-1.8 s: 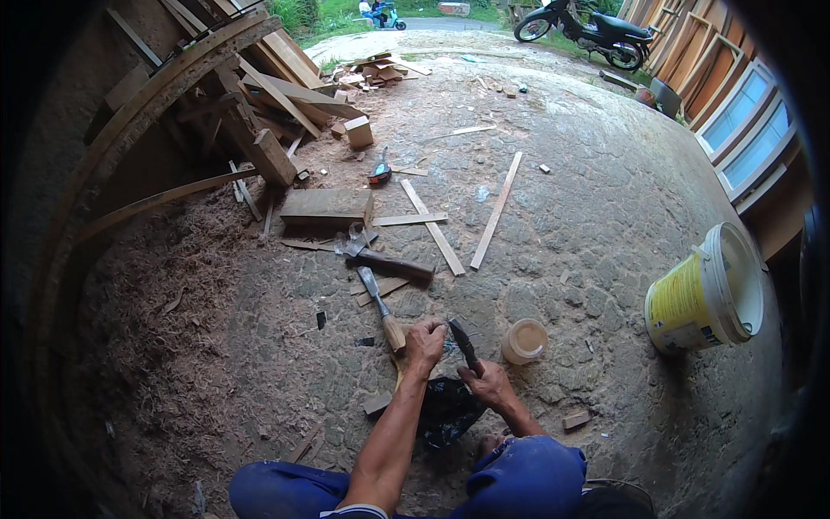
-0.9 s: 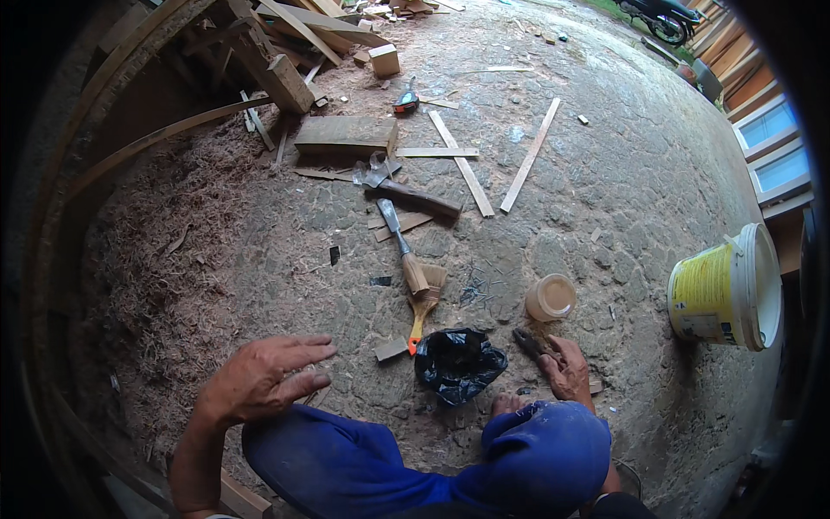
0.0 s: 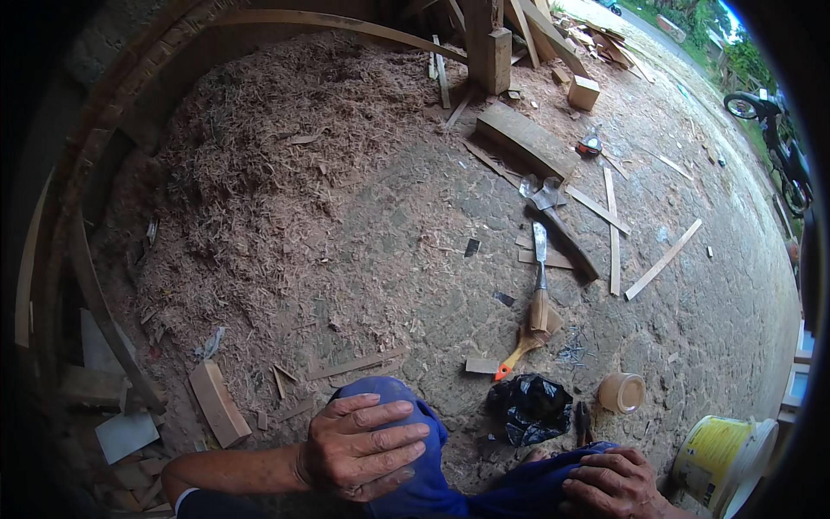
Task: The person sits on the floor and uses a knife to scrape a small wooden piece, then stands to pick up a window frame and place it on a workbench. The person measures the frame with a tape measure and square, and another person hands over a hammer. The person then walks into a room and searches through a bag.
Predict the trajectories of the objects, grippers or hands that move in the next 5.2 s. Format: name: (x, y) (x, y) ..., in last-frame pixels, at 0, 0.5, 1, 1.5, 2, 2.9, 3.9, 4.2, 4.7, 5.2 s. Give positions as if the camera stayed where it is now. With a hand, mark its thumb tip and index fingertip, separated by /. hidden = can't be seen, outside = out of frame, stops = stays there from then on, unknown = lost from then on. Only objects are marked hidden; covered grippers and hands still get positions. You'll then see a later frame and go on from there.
left hand: (409, 469)/(418, 449) (421, 467)/(434, 445) (419, 460)/(430, 441) (410, 455)/(436, 425) (404, 484)/(416, 476) outside unknown
right hand: (571, 502)/(574, 482) (576, 501)/(577, 482) (581, 499)/(583, 480) (595, 483)/(593, 466) outside/(572, 511) outside unknown

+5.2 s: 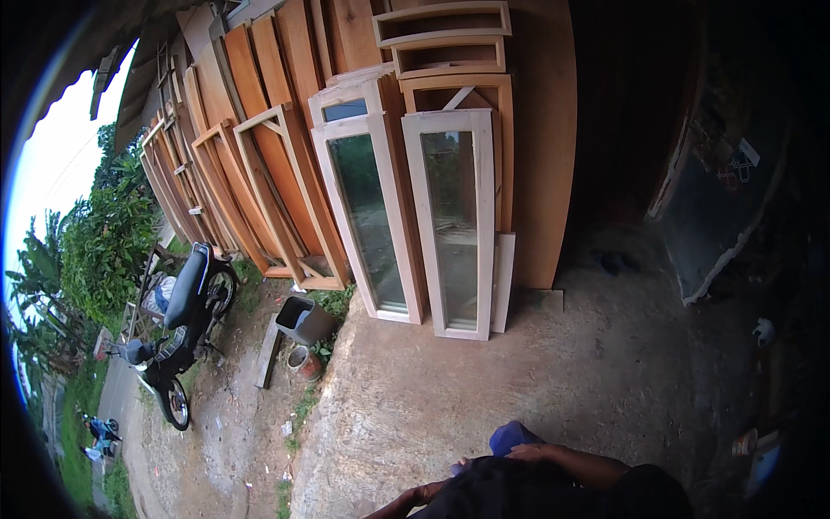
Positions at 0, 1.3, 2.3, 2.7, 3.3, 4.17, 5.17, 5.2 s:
pale wooden window frame with glass: (454, 227) (454, 227) (424, 261) (415, 282) (562, 206) hidden hidden hidden
left hand: (467, 486)/(473, 485) (406, 195)/(402, 195) (409, 263)/(408, 257) (419, 284)/(416, 281) (504, 299)/(509, 286) (677, 429)/(687, 420) unknown
right hand: (511, 467)/(500, 462) (502, 192)/(508, 189) (476, 238)/(489, 230) (469, 271)/(473, 262) (575, 282)/(593, 290) unknown

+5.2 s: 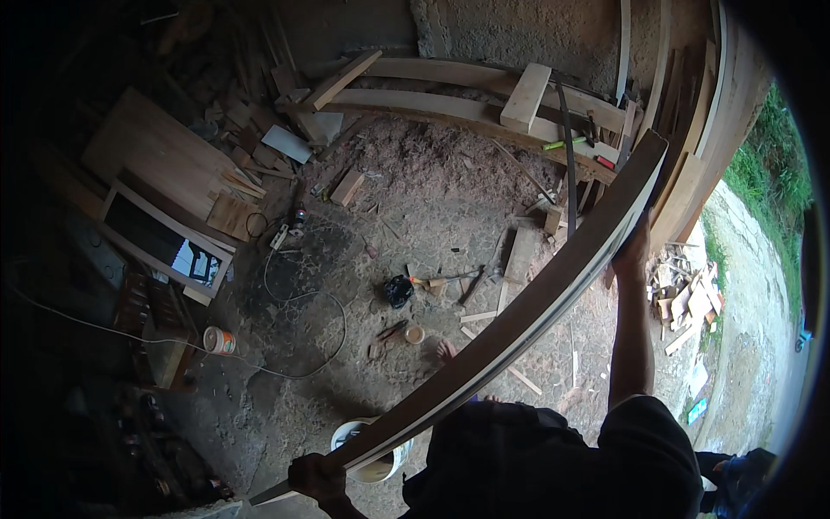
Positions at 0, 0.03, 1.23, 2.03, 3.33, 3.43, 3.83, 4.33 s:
pale wooden window frame with glass: (499, 348) (498, 336) (425, 83) (462, 65) (476, 70) stops
try square with red handle: (612, 156) (612, 156) (612, 156) (612, 156) (612, 156) (612, 156) (623, 172) (566, 123)
left hand: (330, 459)/(324, 470) (331, 443)/(324, 455) (380, 50)/(359, 61) (439, 59)/(423, 66) (518, 134)/(533, 119) (520, 134)/(534, 118) (518, 132)/(530, 118) (517, 121)/(531, 110)
right hand: (646, 216)/(626, 200) (644, 208)/(625, 193) (601, 139)/(598, 151) (558, 115)/(552, 136) (591, 163)/(591, 170) (604, 176)/(606, 184) (616, 188)/(631, 209) (554, 142)/(568, 153)

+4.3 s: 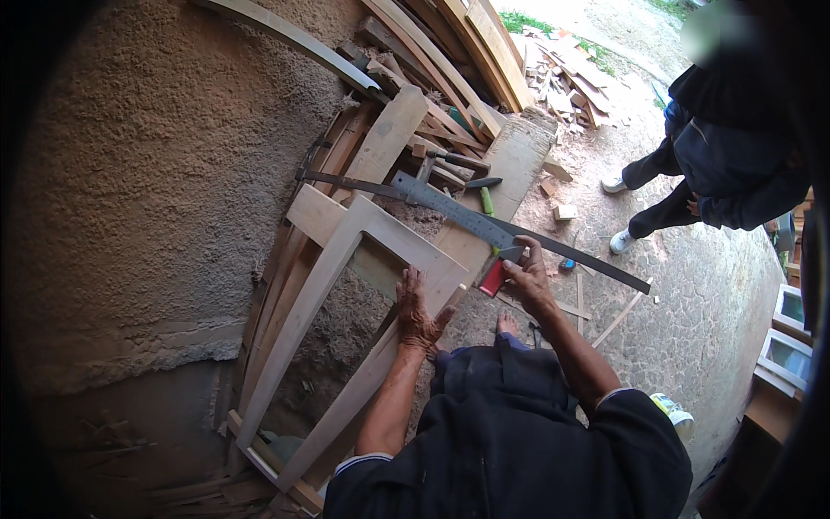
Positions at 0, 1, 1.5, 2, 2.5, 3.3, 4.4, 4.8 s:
try square with red handle: (482, 228) (431, 257) (431, 255) (431, 255) (442, 264) (517, 164) (531, 141) (531, 141)
left hand: (458, 310)/(424, 271) (461, 319)/(452, 278) (458, 321)/(454, 282) (457, 321)/(452, 282) (461, 322)/(455, 282) (454, 302)/(432, 271) (452, 311)/(417, 278) (453, 310)/(427, 287)
right hand: (507, 260)/(517, 237) (466, 282)/(463, 269) (466, 285)/(463, 271) (464, 285)/(462, 272) (482, 264)/(480, 254) (541, 192)/(536, 182) (533, 200)/(544, 186) (511, 246)/(518, 231)

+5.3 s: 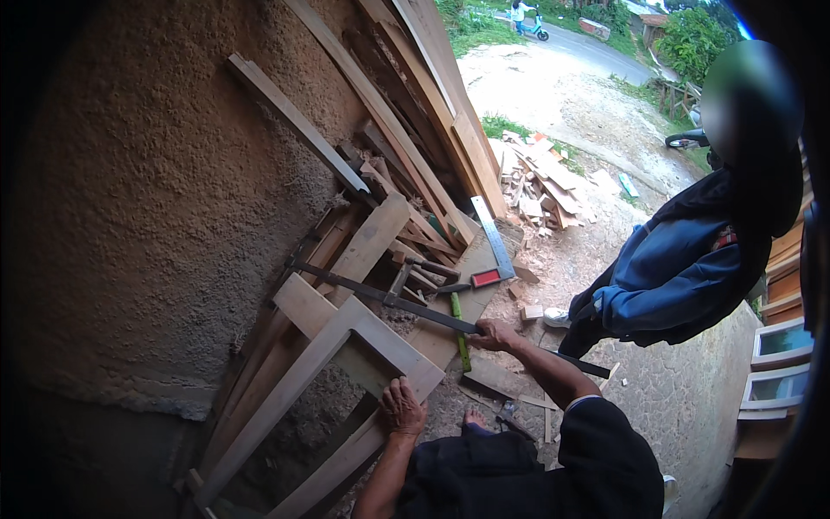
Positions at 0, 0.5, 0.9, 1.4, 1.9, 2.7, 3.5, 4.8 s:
long metal bar clamp: (444, 319) (407, 300) (413, 307) (419, 381) (410, 416) (424, 432) (411, 424) (409, 428)
left hand: (425, 402)/(402, 378) (429, 398)/(408, 374) (430, 398)/(408, 373) (434, 404)/(409, 383) (407, 407)/(420, 405) (420, 420)/(437, 425) (403, 415)/(419, 417) (400, 419)/(416, 418)
right hand: (469, 339)/(479, 335) (469, 330)/(493, 332) (479, 358)/(499, 361) (503, 458)/(523, 457) (499, 495)/(517, 496) (495, 495)/(506, 492) (499, 459)/(510, 444) (477, 424)/(480, 418)

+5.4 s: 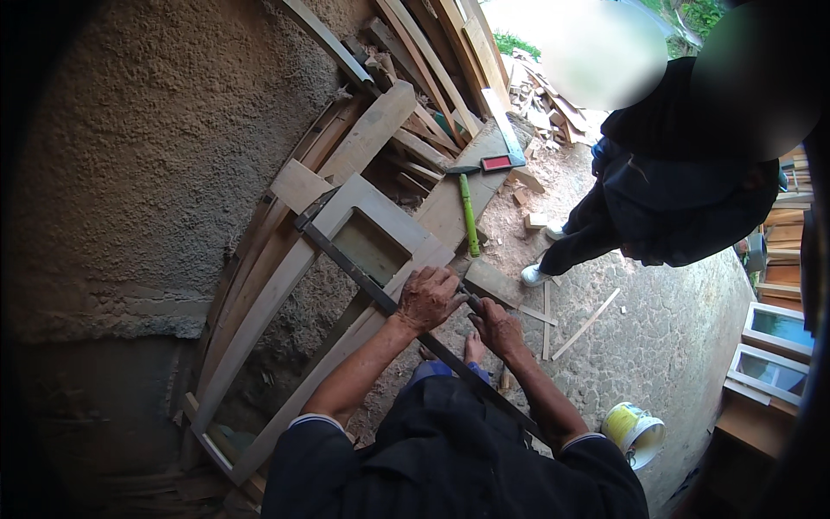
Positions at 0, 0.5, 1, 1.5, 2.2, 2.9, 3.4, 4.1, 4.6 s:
left hand: (462, 301)/(444, 292) (462, 279)/(451, 277) (462, 279)/(450, 277) (461, 279)/(449, 277) (342, 192)/(329, 182) (344, 191)/(338, 186) stops
right hand: (472, 320)/(484, 307) (461, 317)/(475, 311) (459, 318)/(473, 315) (457, 318)/(471, 317) (474, 315)/(486, 305) (477, 322)/(486, 315) (475, 320)/(485, 312) (478, 330)/(481, 328) (477, 326)/(483, 322)

